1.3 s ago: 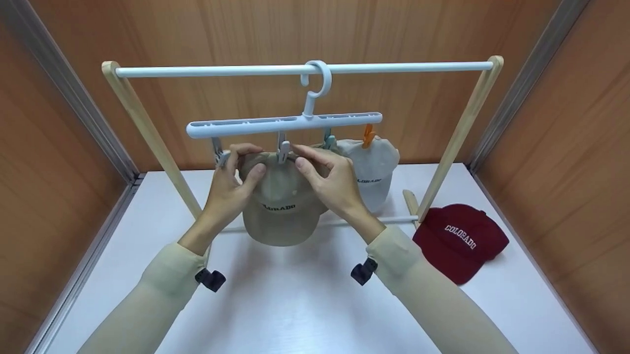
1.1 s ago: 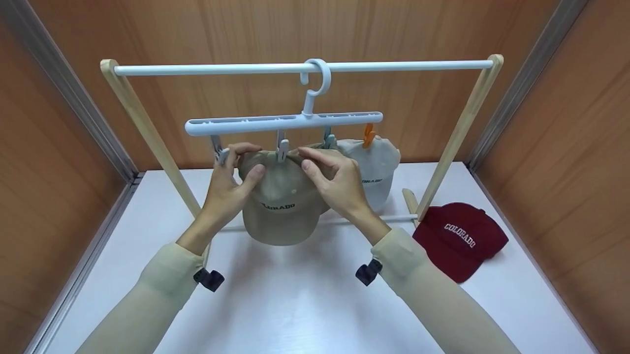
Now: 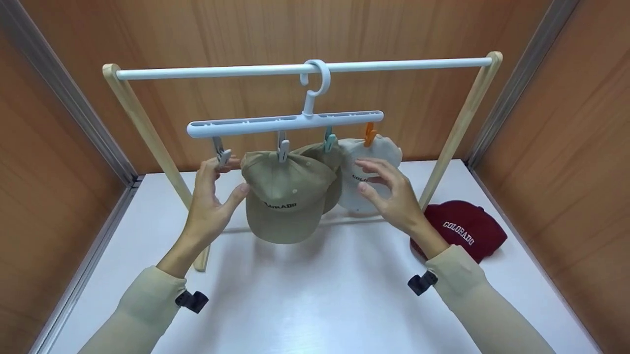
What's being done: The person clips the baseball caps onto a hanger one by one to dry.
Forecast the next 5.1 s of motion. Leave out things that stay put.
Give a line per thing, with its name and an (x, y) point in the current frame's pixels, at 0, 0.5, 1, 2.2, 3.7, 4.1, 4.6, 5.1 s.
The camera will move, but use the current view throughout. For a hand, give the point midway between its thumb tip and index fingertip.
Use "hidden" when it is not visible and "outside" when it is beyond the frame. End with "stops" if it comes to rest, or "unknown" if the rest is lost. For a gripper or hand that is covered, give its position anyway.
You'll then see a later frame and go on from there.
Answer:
maroon Colorado baseball cap: (460, 235) (460, 235) (460, 235) (460, 235) (467, 223) (470, 223) (491, 222) (471, 238)
left hand: (238, 172) (247, 203) (287, 225) (371, 228) (385, 222) (384, 221) (389, 216) (392, 210)
right hand: (353, 173) (386, 180) (421, 188) (487, 196) (474, 198) (471, 192) (467, 190) (441, 204)

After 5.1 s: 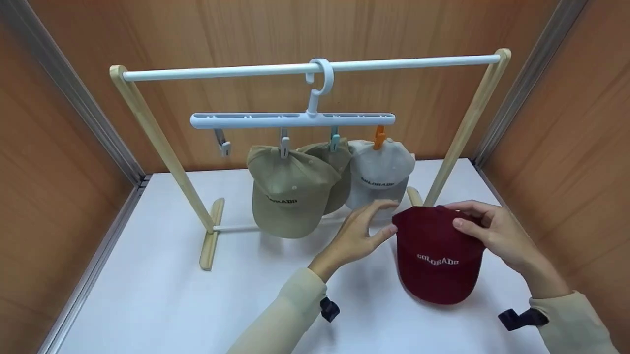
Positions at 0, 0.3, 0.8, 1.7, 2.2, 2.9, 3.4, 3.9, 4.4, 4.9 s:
maroon Colorado baseball cap: (439, 255) (420, 260) (398, 260) (351, 262) (320, 265) (281, 258) (263, 249) (249, 237) (249, 229) (251, 221)
left hand: (393, 217) (393, 218) (379, 218) (341, 222) (309, 225) (266, 216) (242, 206) (223, 192) (210, 152) (223, 135)
right hand: (446, 216) (425, 220) (402, 218) (363, 224) (331, 229) (288, 221) (266, 211) (246, 195) (240, 180) (241, 173)

